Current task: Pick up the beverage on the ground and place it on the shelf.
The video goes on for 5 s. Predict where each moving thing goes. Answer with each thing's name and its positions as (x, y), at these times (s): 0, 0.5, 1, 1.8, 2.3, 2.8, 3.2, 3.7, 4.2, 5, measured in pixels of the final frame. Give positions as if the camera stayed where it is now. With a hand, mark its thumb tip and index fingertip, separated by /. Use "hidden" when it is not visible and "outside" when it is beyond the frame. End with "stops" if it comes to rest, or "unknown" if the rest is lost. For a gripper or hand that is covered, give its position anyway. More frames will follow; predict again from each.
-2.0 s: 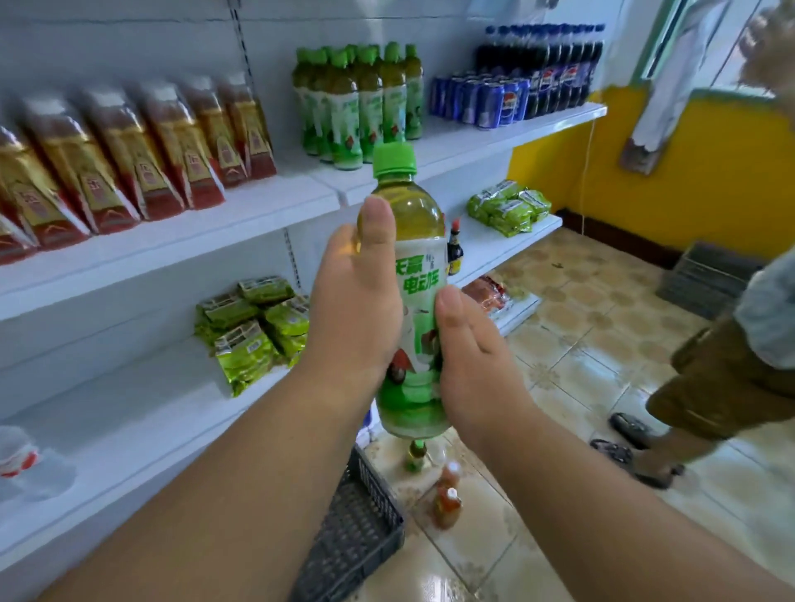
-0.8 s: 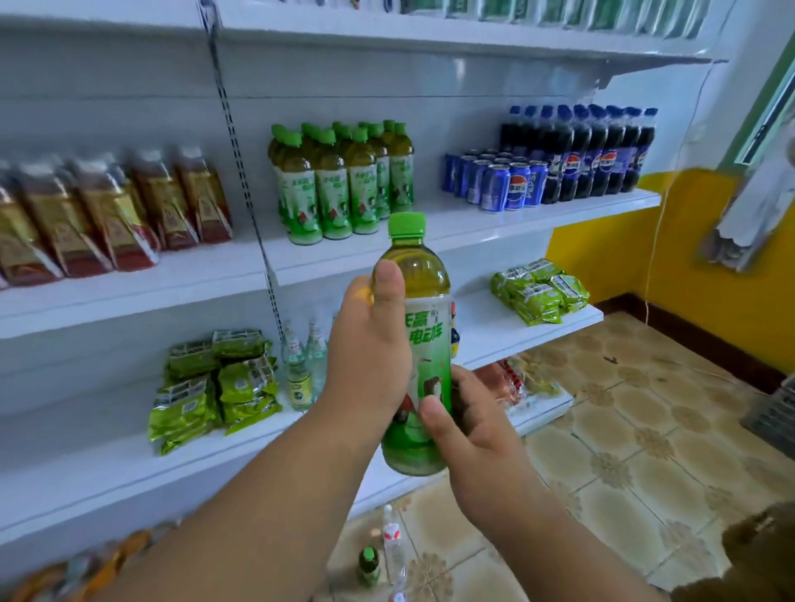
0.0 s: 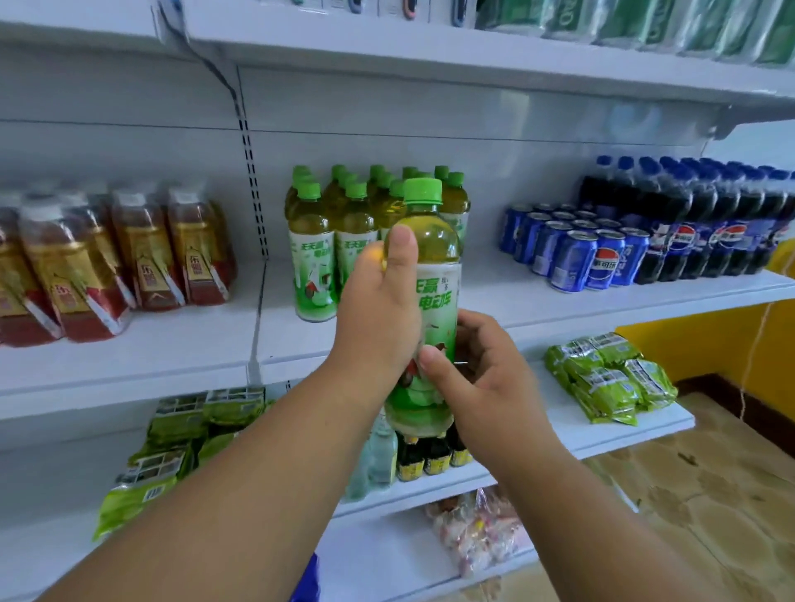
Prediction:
green tea bottle: (425, 310) (446, 256) (434, 257) (419, 251) (420, 252) (419, 254) (421, 251) (434, 248) (434, 248) hidden
left hand: (399, 226)/(425, 261) (451, 228)/(436, 220) (442, 254)/(435, 249) (436, 254)/(432, 250) (437, 257)/(434, 254) (435, 257)/(432, 255) (435, 256)/(432, 251) (390, 320)/(415, 301) outside outside
right hand: (423, 351)/(431, 319) (454, 268)/(466, 253) (443, 269)/(458, 255) (434, 265)/(438, 254) (438, 265)/(439, 253) (436, 265)/(438, 253) (438, 264)/(441, 247) (431, 309)/(434, 289) outside/(286, 584) outside

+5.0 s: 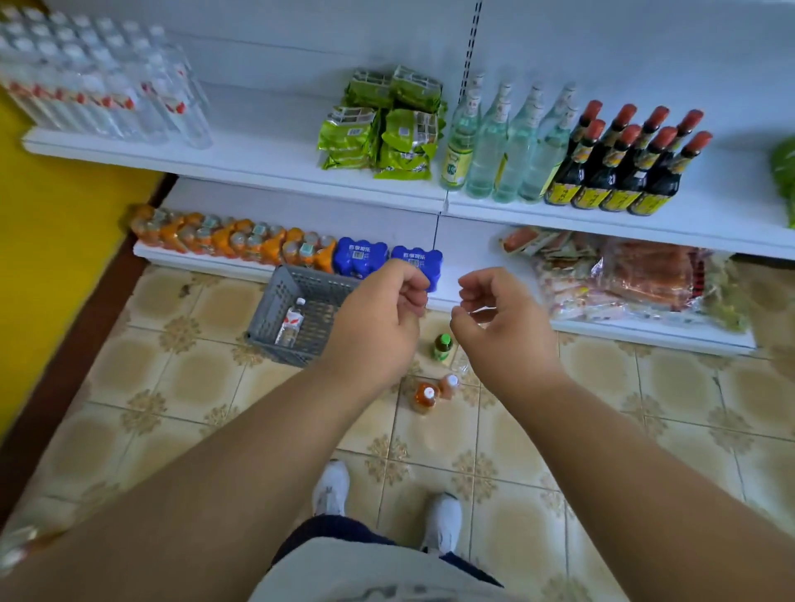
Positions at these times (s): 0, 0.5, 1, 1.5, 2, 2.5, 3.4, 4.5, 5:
green tea bottle: (442, 346) (442, 346) (442, 346) (437, 346) (431, 325) (426, 317) (415, 308) (417, 282) (500, 178)
left hand: (399, 306)/(427, 288) (398, 314)/(412, 297) (427, 325)/(436, 308) (423, 342)/(429, 329) (438, 339)/(434, 326) (418, 298)/(430, 310) (404, 285)/(418, 298) (409, 258)/(420, 267) (491, 147)/(489, 176)
right hand: (456, 312)/(458, 287) (427, 324)/(431, 310) (446, 329)/(453, 319) (440, 346)/(447, 336) (441, 303)/(449, 313) (437, 309)/(423, 314) (422, 304)/(413, 303) (430, 285)/(411, 293) (516, 206)/(480, 215)

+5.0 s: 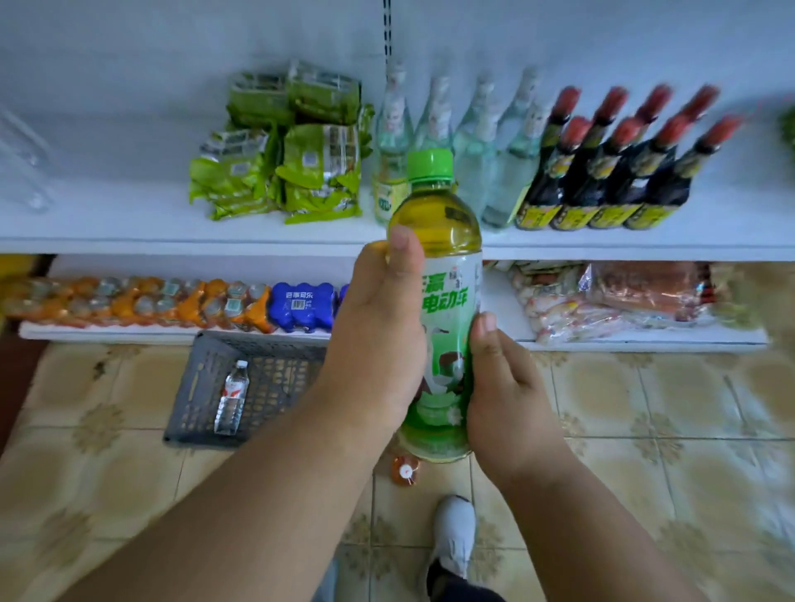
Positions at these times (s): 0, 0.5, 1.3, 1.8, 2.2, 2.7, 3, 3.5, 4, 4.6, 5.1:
green tea bottle: (437, 310) hidden hidden outside outside outside hidden hidden hidden hidden hidden

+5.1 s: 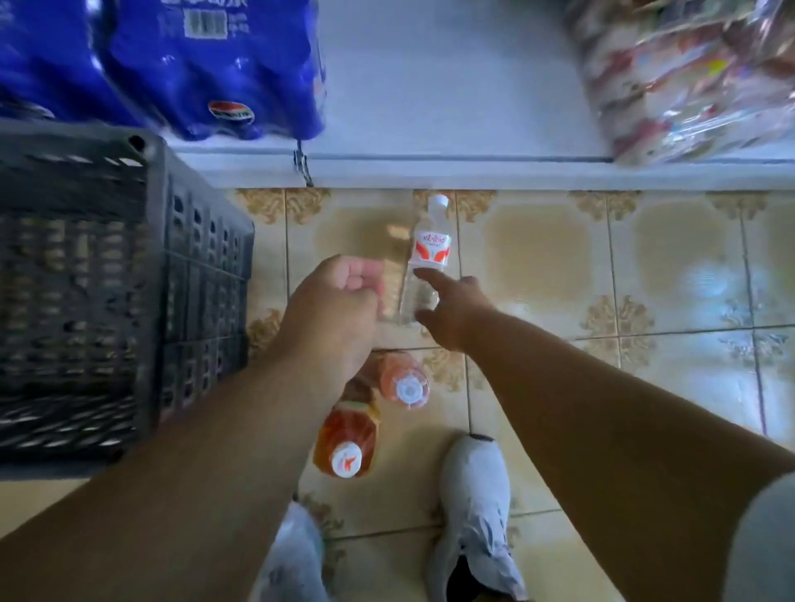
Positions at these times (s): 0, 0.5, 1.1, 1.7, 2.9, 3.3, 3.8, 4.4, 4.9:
left hand: (362, 301)/(390, 277) (346, 272)/(359, 252) unknown
right hand: (418, 308)/(418, 268) (396, 295)/(390, 280) unknown

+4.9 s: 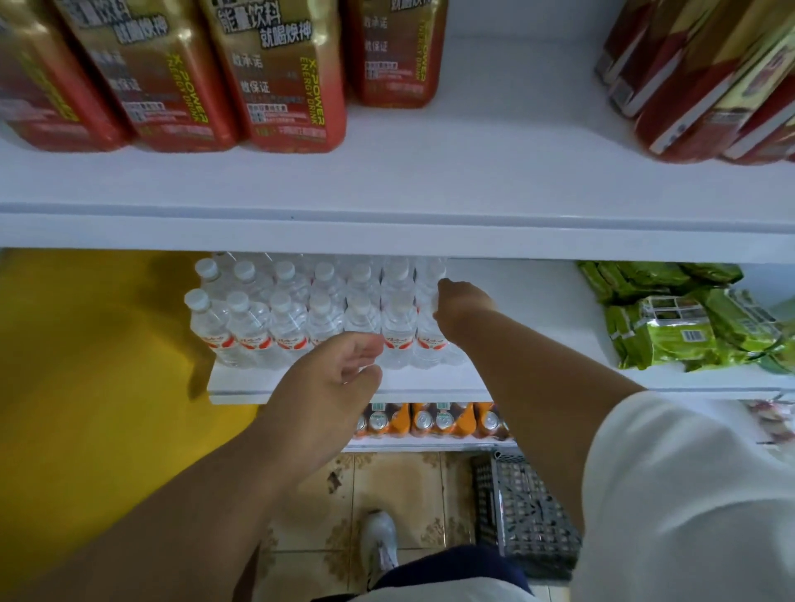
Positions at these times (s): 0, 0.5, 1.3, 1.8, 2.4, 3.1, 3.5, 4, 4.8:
clear water bottle with red and white label: (505, 520) (505, 520) (505, 520) (505, 520) (505, 520) (527, 507) (540, 500) (665, 508) outside
left hand: (373, 365)/(387, 335) (557, 386)/(603, 380) outside (743, 535)/outside (539, 492)/(556, 499) (539, 492)/(554, 497) (547, 477)/(556, 473) (670, 481)/(671, 494) outside
right hand: (448, 316)/(447, 292) (604, 401)/(609, 386) outside outside (529, 518)/(522, 506) (501, 511)/(520, 506) (536, 495)/(548, 501) (687, 519)/(664, 507) outside

